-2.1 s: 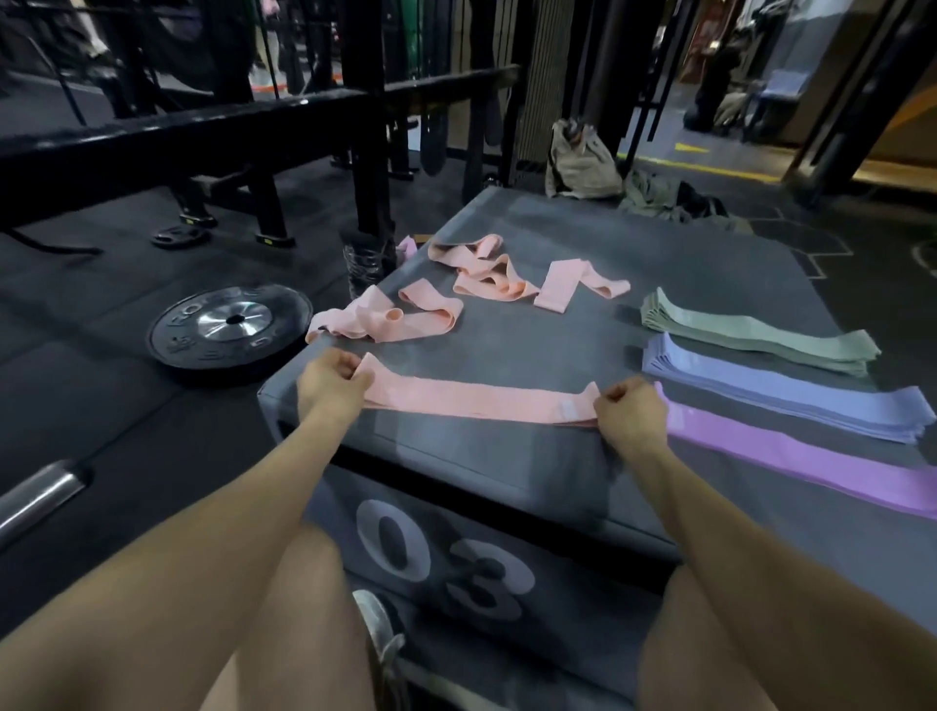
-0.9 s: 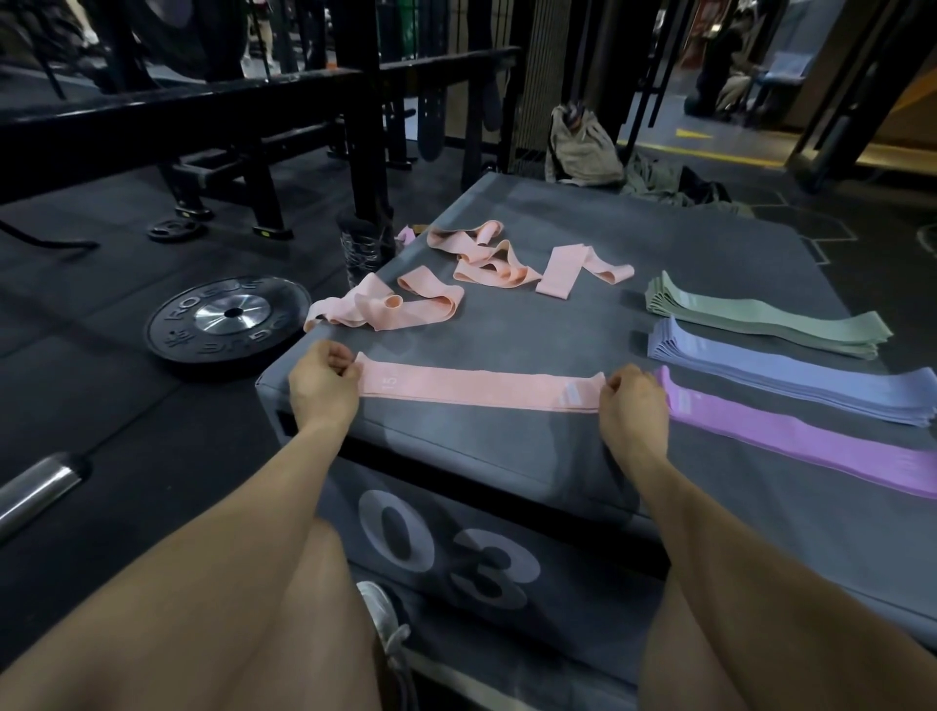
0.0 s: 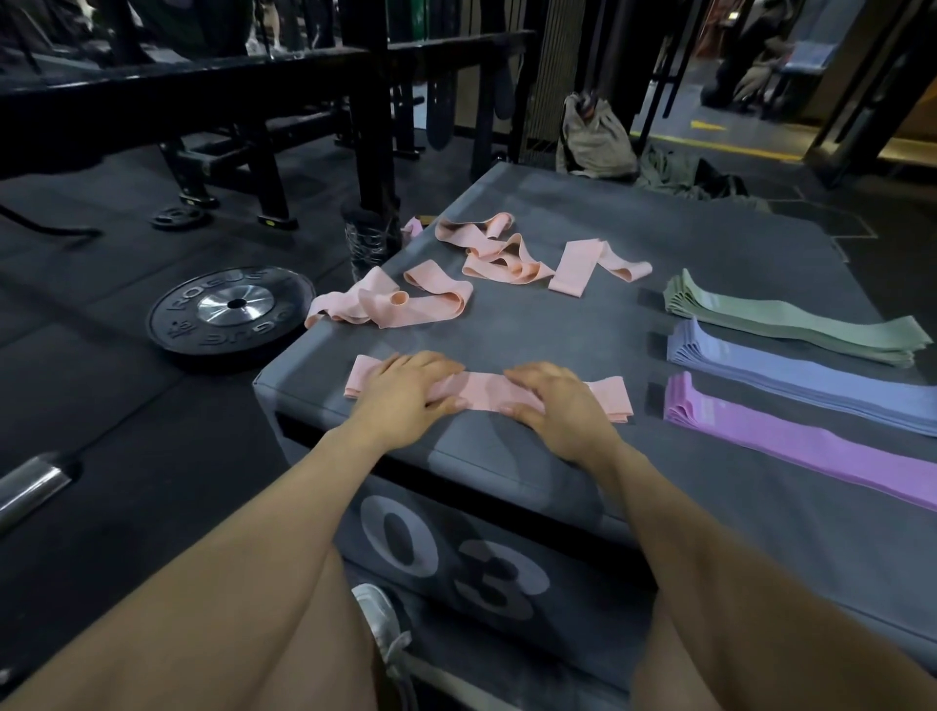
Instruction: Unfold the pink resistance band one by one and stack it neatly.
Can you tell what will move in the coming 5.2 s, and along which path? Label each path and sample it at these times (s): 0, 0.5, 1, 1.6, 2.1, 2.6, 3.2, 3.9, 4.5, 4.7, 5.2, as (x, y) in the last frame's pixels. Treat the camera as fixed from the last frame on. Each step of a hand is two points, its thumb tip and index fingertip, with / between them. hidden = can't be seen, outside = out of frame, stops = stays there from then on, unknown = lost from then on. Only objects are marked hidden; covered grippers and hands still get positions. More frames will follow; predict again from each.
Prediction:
pink resistance band: (366, 299) (366, 299) (388, 300) (513, 222) (601, 137) (684, 243) (684, 327) (609, 359) (612, 379) (668, 399) (616, 406)
left hand: (470, 397)/(463, 363) (432, 340)/(431, 314) (387, 303)/(391, 290) (506, 190)/(507, 194) outside (616, 143)/(621, 74) (638, 91)/(667, 62) (541, 265)/(580, 203) (604, 129)/(569, 216) (564, 121)/(563, 249) (582, 275)/(587, 227)
right hand: (501, 404)/(504, 369) (480, 358)/(484, 334) (435, 318)/(437, 297) (520, 252)/(523, 238) (612, 63)/(613, 88) outside/(805, 17) (685, 122)/(703, 81) (662, 143)/(655, 157) (618, 257)/(627, 256) (667, 241)/(633, 250) (592, 344)/(567, 245)

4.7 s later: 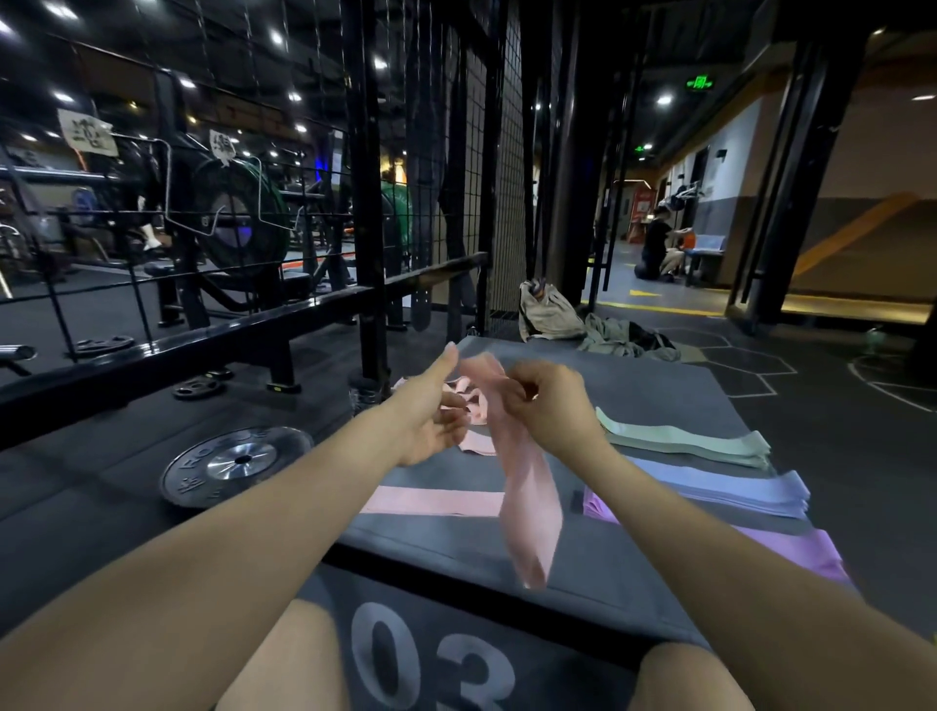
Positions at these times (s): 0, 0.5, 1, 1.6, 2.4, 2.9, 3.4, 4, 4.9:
pink resistance band: (524, 469) (504, 478) (485, 499) (470, 463) (459, 480) (457, 501) stops
left hand: (462, 346)/(470, 399) (482, 411)/(480, 388) (475, 394)/(478, 390) (386, 388)/(391, 380) (360, 457)/(364, 451) (360, 486)/(362, 481) (361, 499)/(357, 487) (362, 493)/(352, 491) (370, 480)/(373, 464)
right hand: (517, 393)/(502, 397) (491, 447)/(476, 397) (485, 407)/(508, 437) (511, 503)/(526, 503) (555, 481)/(562, 474) (553, 497)/(555, 492) (462, 491)/(459, 470) (401, 514)/(400, 490) (399, 517)/(400, 489)

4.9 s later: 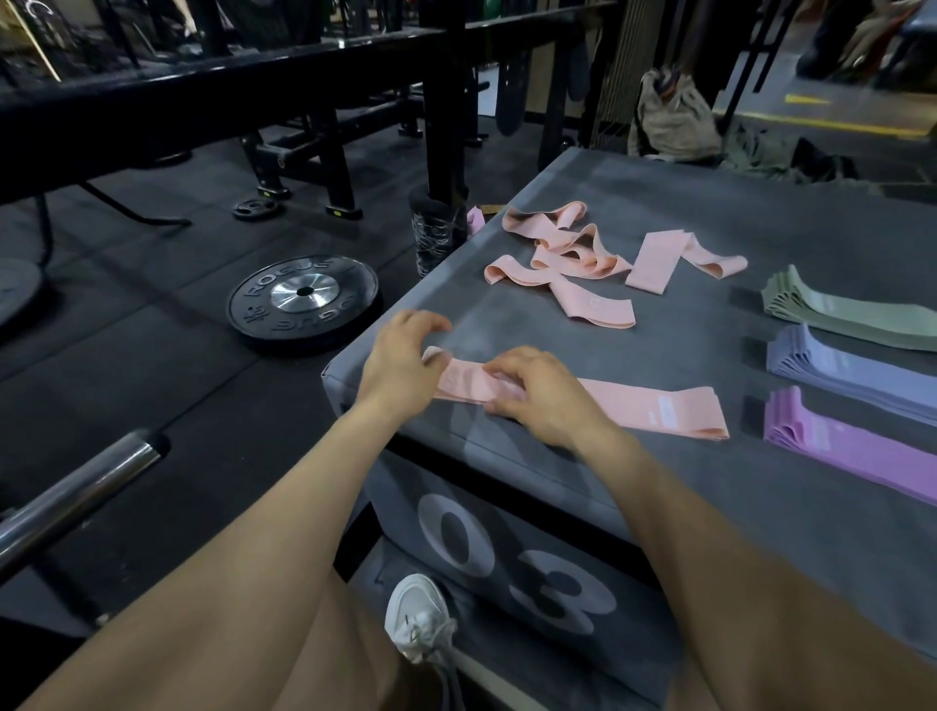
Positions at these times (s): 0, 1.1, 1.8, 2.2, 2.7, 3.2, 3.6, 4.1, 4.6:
pink resistance band: (564, 290) (572, 289) (667, 217) (756, 208) (790, 208) (603, 278) (580, 348) (559, 391) (564, 392)
left hand: (441, 351)/(445, 328) (556, 302)/(556, 280) (686, 162)/(687, 149) outside outside (451, 178)/(464, 159) (423, 310)/(426, 309) (424, 349)/(424, 353) (425, 341)/(423, 357)
right hand: (481, 405)/(482, 365) (574, 321)/(590, 304) (740, 172)/(774, 151) outside (760, 116)/(751, 106) (734, 385)/(738, 390) (752, 372)/(746, 371) (708, 389)/(710, 386) (722, 391)/(715, 390)

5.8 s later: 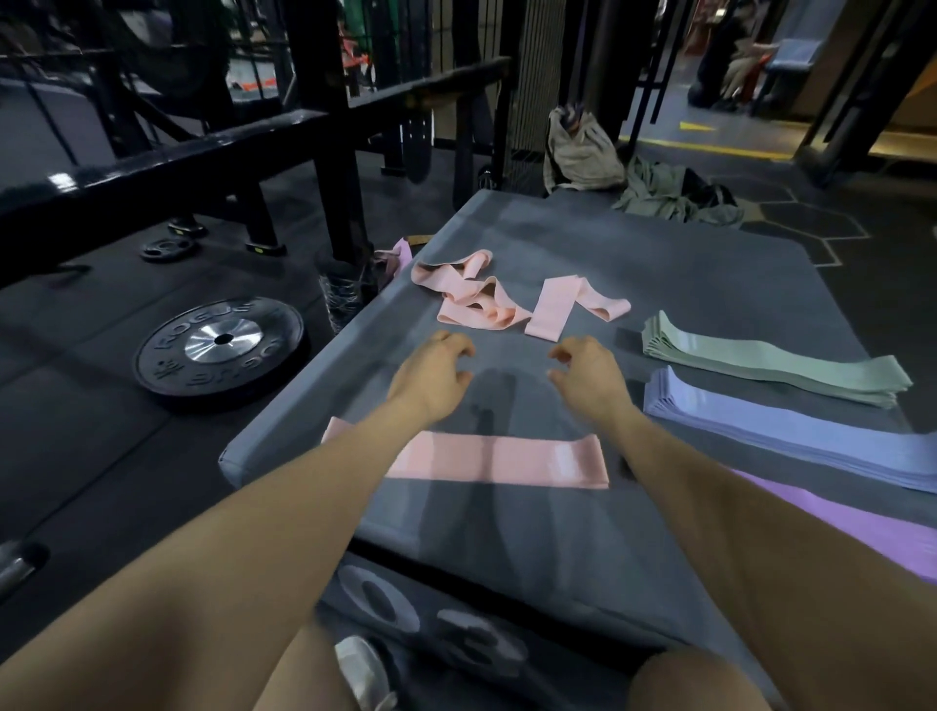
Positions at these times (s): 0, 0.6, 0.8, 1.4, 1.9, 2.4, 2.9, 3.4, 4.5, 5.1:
pink resistance band: (568, 296) (575, 286) (578, 294) (591, 262) (528, 257) (466, 330) (449, 394) (466, 440) (458, 463) (456, 464)
left hand: (463, 368)/(469, 350) (511, 325)/(511, 315) (532, 309)/(528, 276) (588, 121)/(588, 120) (538, 43)/(538, 47) (410, 152)/(426, 163) (322, 297)/(330, 293) (319, 391)/(329, 399) (330, 429)/(326, 429) (396, 451)/(392, 395)
right hand: (553, 370)/(554, 354) (557, 322)/(557, 331) (549, 292)/(554, 312) (606, 125)/(628, 134) (548, 27)/(543, 65) (490, 358)/(510, 352) (545, 458)/(537, 448) (601, 435)/(614, 442) (595, 445)/(598, 440) (494, 475)/(503, 422)

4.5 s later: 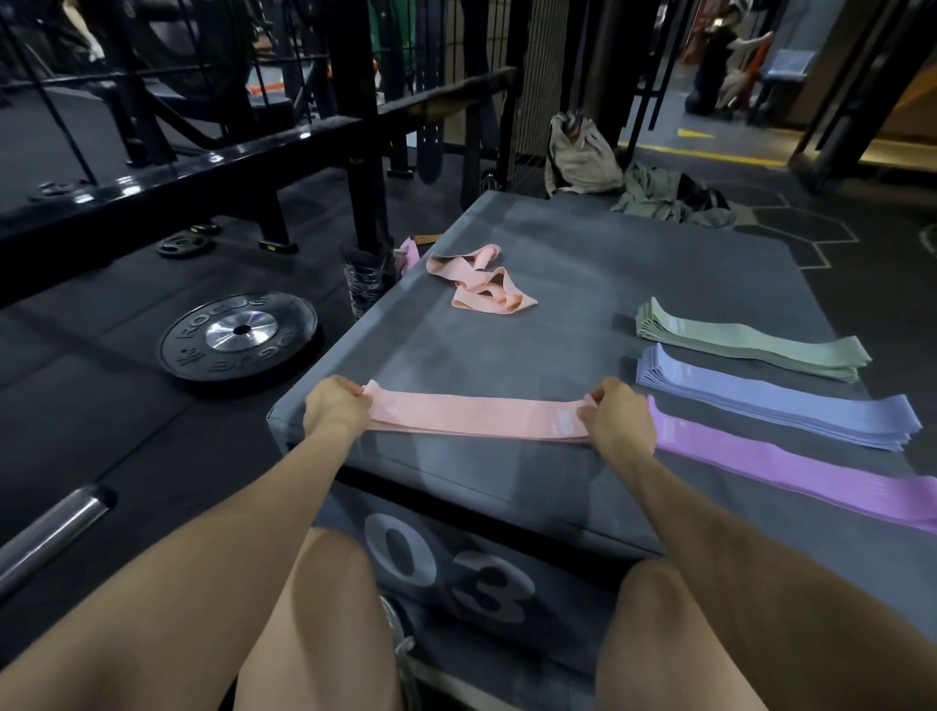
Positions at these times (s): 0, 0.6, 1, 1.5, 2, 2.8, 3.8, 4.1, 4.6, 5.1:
pink resistance band: (492, 295) (492, 295) (492, 295) (492, 295) (492, 295) (506, 289) (556, 272) (566, 276) (571, 251) (519, 258)
left hand: (365, 390)/(360, 392) (423, 407)/(419, 361) (424, 434)/(433, 392) (514, 438)/(515, 371) (552, 441)/(554, 399) (487, 309)/(487, 289) (522, 187)/(530, 188) (552, 141)/(552, 143) (541, 130)/(537, 140) (517, 167)/(523, 175)
right hand: (593, 405)/(596, 402) (507, 429)/(514, 387) (505, 436)/(503, 394) (563, 435)/(560, 379) (577, 444)/(568, 400) (521, 305)/(529, 302) (566, 183)/(553, 179) (593, 142)/(589, 136) (597, 135)/(590, 125) (554, 178)/(539, 160)

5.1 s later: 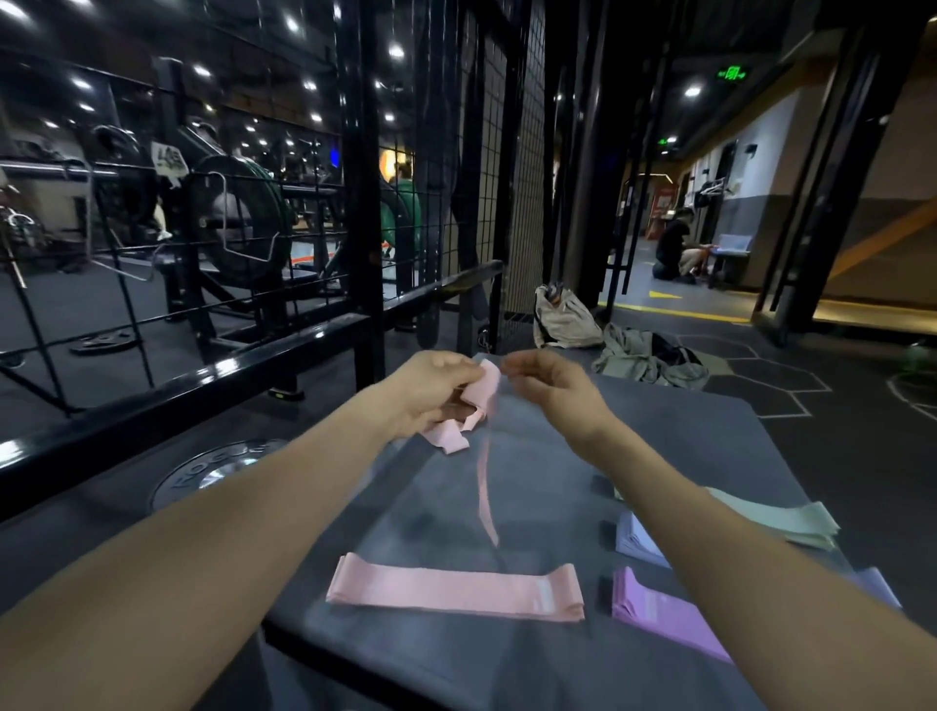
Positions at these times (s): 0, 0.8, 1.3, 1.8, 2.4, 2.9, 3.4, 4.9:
pink resistance band: (485, 447) (460, 494) (457, 581) (460, 587) (460, 589) (450, 589) (456, 593) (459, 588)
left hand: (483, 373)/(488, 379) (342, 440)/(353, 444) (349, 526)/(345, 534) (350, 538)/(347, 547) (353, 552)/(347, 557) (327, 560)/(339, 569) (330, 594)/(334, 572) (346, 606)/(348, 557)
right hand: (512, 382)/(500, 368) (564, 543)/(578, 544) (568, 568)/(572, 562) (576, 569)/(583, 564) (581, 567)/(590, 568) (439, 578)/(442, 548) (364, 609)/(368, 567) (363, 606)/(372, 562)

